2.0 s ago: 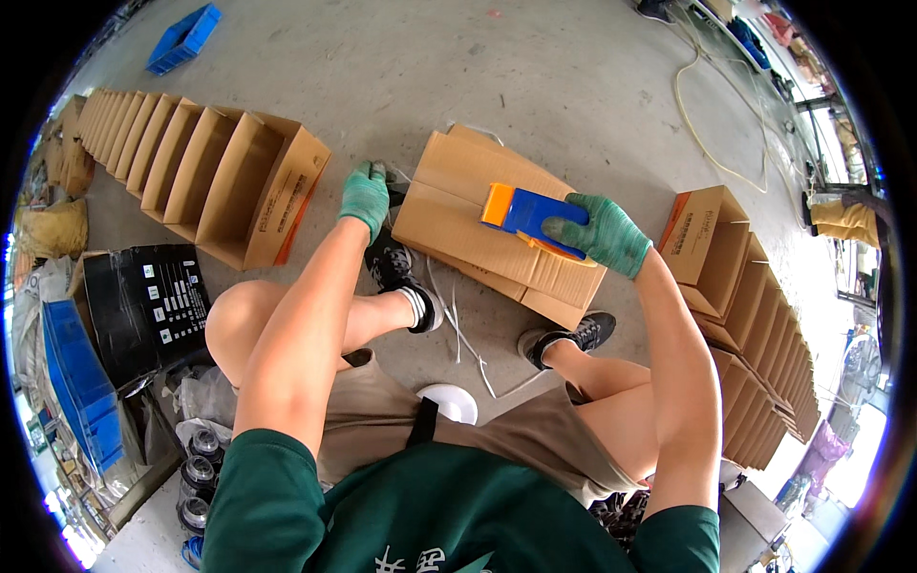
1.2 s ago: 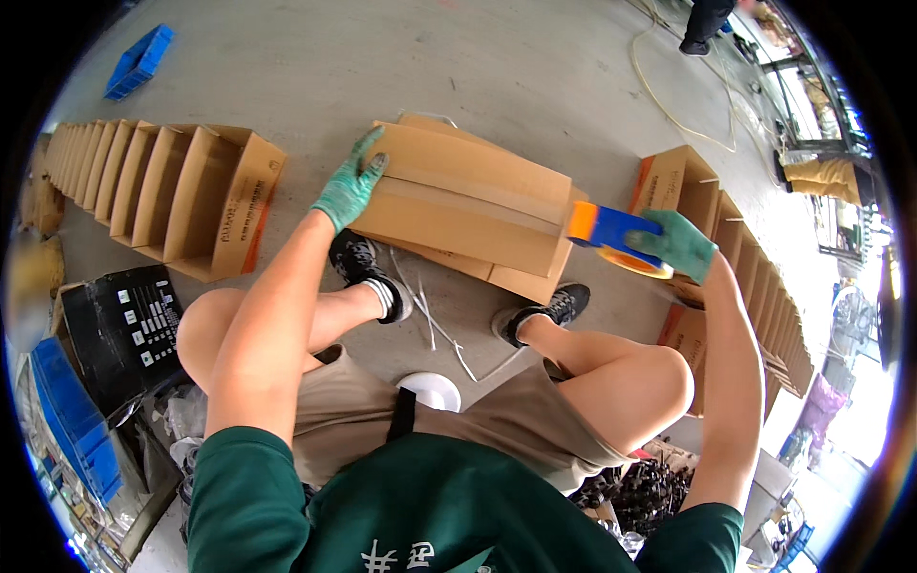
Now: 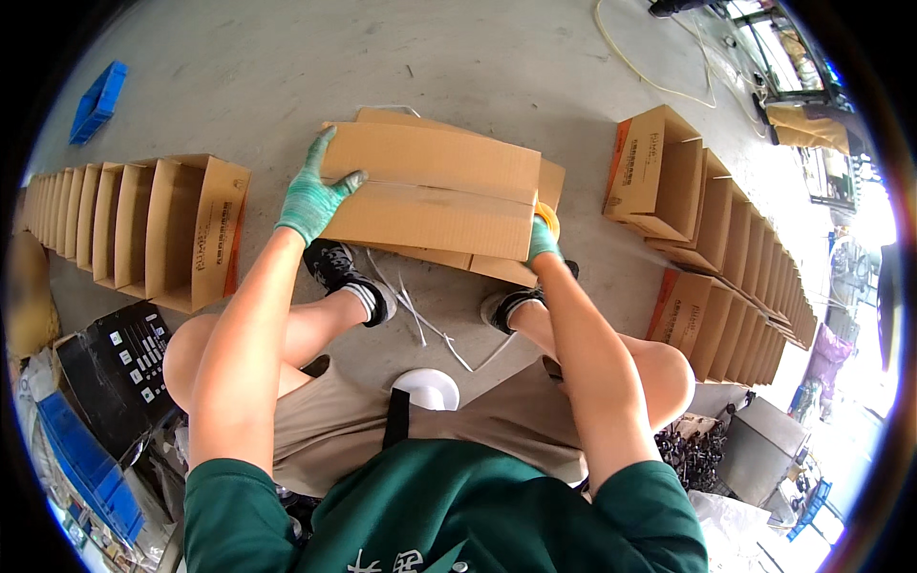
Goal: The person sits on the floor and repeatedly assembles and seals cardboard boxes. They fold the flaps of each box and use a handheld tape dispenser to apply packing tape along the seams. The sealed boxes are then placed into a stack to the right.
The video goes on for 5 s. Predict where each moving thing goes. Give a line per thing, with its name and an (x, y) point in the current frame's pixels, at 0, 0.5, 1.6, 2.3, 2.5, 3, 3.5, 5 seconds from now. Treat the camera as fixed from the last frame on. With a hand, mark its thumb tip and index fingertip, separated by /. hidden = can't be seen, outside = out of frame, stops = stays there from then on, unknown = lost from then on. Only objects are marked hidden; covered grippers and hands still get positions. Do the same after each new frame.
blue and orange tape dispenser: (546, 221) (528, 228) stops
brown cardboard box: (428, 191) (414, 193) (732, 222) (651, 303) (660, 317) (670, 312) (693, 306) (689, 319)
brown cardboard box: (473, 262) (473, 262) (473, 262) (473, 262) (473, 262) (473, 262) (473, 262) (388, 162)
left hand: (365, 177)/(334, 129) (347, 177)/(316, 136) (566, 60)/(567, 30) (394, 217)/(396, 202) (365, 225)/(368, 211) (349, 228)/(353, 219) (357, 228)/(355, 213) (243, 177)/(236, 157)
right hand: (519, 211)/(521, 203) (359, 169)/(363, 132) (779, 244)/(746, 221) (633, 342)/(659, 338) (620, 337)/(627, 317) (659, 319)/(661, 332) (677, 297)/(669, 286) (511, 190)/(514, 177)

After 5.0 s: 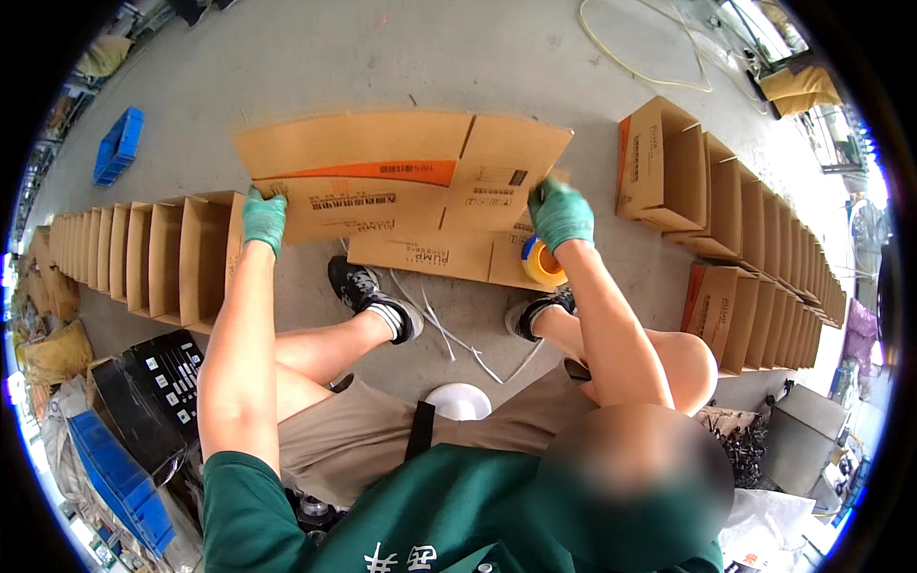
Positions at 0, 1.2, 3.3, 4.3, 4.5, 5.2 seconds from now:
blue and orange tape dispenser: (543, 261) (543, 261) (543, 261) (573, 224) (588, 160) (494, 195)
brown cardboard box: (405, 175) (434, 214) (441, 206) (443, 205) (438, 204) (404, 211)
left hand: (280, 197)/(272, 178) (308, 183)/(300, 186) (355, 182)/(337, 162) (359, 186)/(341, 160) (355, 189)/(338, 164) (373, 179)/(367, 174)
right hand: (536, 201)/(538, 189) (516, 228)/(508, 222) (509, 205)/(537, 167) (560, 219)/(560, 208) (602, 149)/(594, 131) (507, 189)/(515, 192)

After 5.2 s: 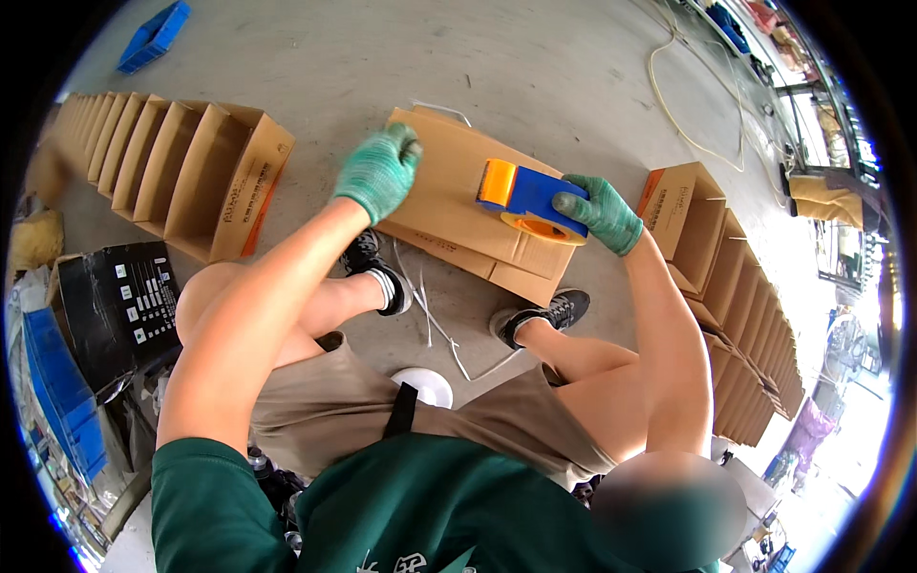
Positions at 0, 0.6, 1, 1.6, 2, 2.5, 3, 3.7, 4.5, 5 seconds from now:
blue and orange tape dispenser: (533, 202) (528, 201) (509, 196) (506, 195) (658, 271) (584, 241) (577, 254) (566, 254) stops
brown cardboard box: (458, 189) (458, 189) (458, 189) (450, 189) (484, 196) (504, 199) (482, 195) (485, 196) (727, 344) (657, 364)
left hand: (420, 146)/(413, 139) (459, 167)/(468, 173) (334, 141)/(341, 146) (398, 145)/(403, 123) (395, 153)/(392, 123) (426, 168)/(441, 138) (576, 248)/(566, 233) (397, 137)/(356, 119) (695, 273)/(718, 258) (544, 211)/(549, 196)
right hand: (553, 202)/(553, 205) (548, 208)/(550, 206) (520, 199)/(534, 201) (514, 193)/(532, 200) (648, 263)/(654, 259) (579, 247)/(588, 231) (542, 256)/(548, 250) (540, 237)/(544, 225) (712, 437)/(689, 407) (635, 408)/(630, 402)

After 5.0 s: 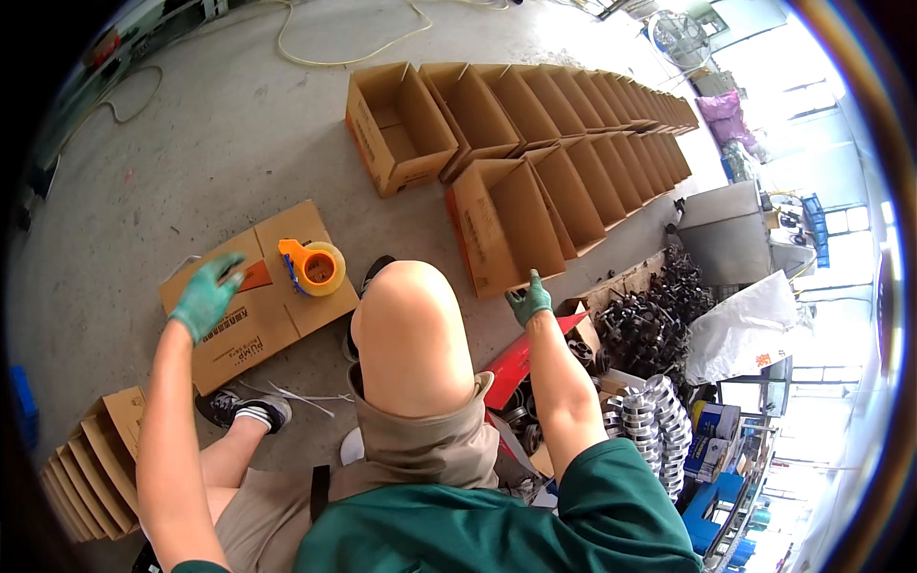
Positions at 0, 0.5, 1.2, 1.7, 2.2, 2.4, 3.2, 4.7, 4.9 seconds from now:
blue and orange tape dispenser: (314, 266) (314, 266) (314, 266) (314, 266) (317, 262) (317, 260) (307, 301) stops
brown cardboard box: (504, 226) (500, 213) (533, 202) (514, 203) stops
brown cardboard box: (258, 297) (258, 297) (258, 297) (257, 298) (256, 301) (248, 299) (184, 319) (200, 277) (208, 283)
left hand: (238, 277)/(239, 259) (187, 350)/(187, 336) (205, 368)/(208, 358) (186, 361)/(179, 350) (196, 357)/(187, 350) (188, 350)/(180, 343) (136, 381)/(121, 374) (173, 336)/(155, 331) (184, 324)/(156, 325)
right hand: (529, 274)/(524, 274) (476, 238)/(473, 217) (536, 208)/(543, 200) (435, 207)/(418, 202) (325, 297)/(311, 286) (324, 293)/(311, 287) (245, 237)/(214, 204) (249, 244)/(242, 238) (249, 214)/(251, 210)

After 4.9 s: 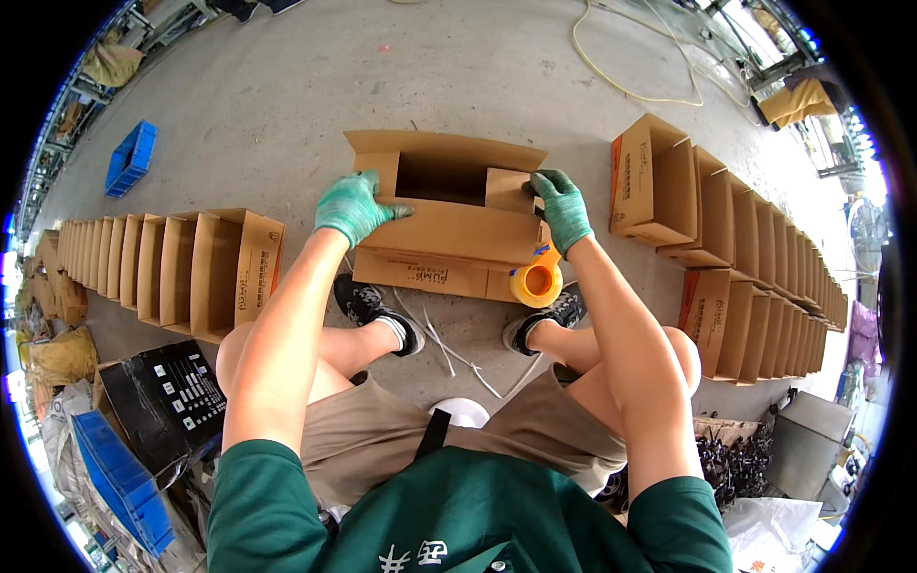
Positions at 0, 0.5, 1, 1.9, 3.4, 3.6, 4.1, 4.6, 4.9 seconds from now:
blue and orange tape dispenser: (536, 281) (536, 281) (536, 281) (576, 242) (489, 200) (485, 201) (460, 200) (457, 202) (559, 207)
brown cardboard box: (449, 198) (441, 211) (442, 216) (452, 211) (417, 217) (417, 217) (417, 217) (415, 216) (431, 216)
left hand: (407, 214)/(370, 193) (390, 206)/(348, 165) (362, 200)/(348, 175) (364, 197)/(350, 171) (430, 195)/(452, 198) (424, 199)/(434, 201) (326, 205)/(334, 213) (364, 187)/(361, 169) (367, 197)/(359, 173)
right hand: (535, 175)/(533, 171) (517, 201)/(522, 183) (506, 212)/(520, 178) (552, 242)/(556, 233) (505, 192)/(512, 197) (500, 195)/(507, 197) (470, 201)/(489, 202) (466, 201)/(486, 203) (564, 206)/(574, 204)

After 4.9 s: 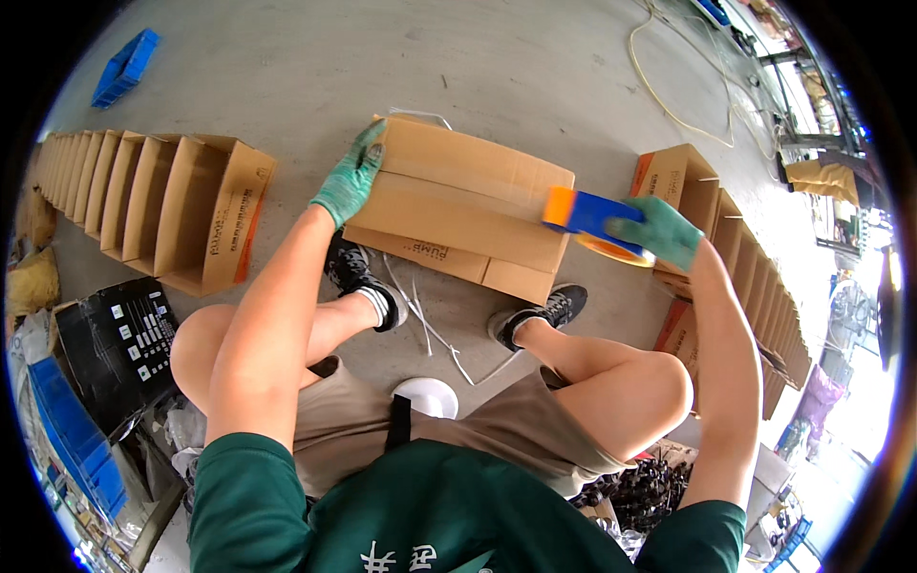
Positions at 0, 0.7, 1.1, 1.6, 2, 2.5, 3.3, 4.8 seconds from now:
blue and orange tape dispenser: (598, 223) (572, 229) (577, 244) (566, 245) (564, 260) (564, 260) (564, 260) (545, 239)
brown cardboard box: (458, 195) (470, 196) (467, 191) (471, 192) (465, 193) (463, 196) (720, 270) (669, 332)
brown cardboard box: (456, 262) (456, 262) (456, 262) (456, 262) (456, 262) (456, 262) (456, 262) (461, 212)
left hand: (384, 152)/(380, 122) (400, 173)/(382, 120) (397, 171)/(380, 120) (404, 167)/(387, 117) (393, 158)/(377, 115) (379, 148)/(368, 168) (680, 205)/(686, 163) (361, 193)/(354, 177)
right hand: (603, 224)/(607, 221) (564, 243)/(567, 218) (561, 259)/(557, 241) (544, 246)/(548, 231) (430, 160)/(441, 124) (569, 169)/(555, 180) (722, 372)/(723, 360) (536, 266)/(537, 236)

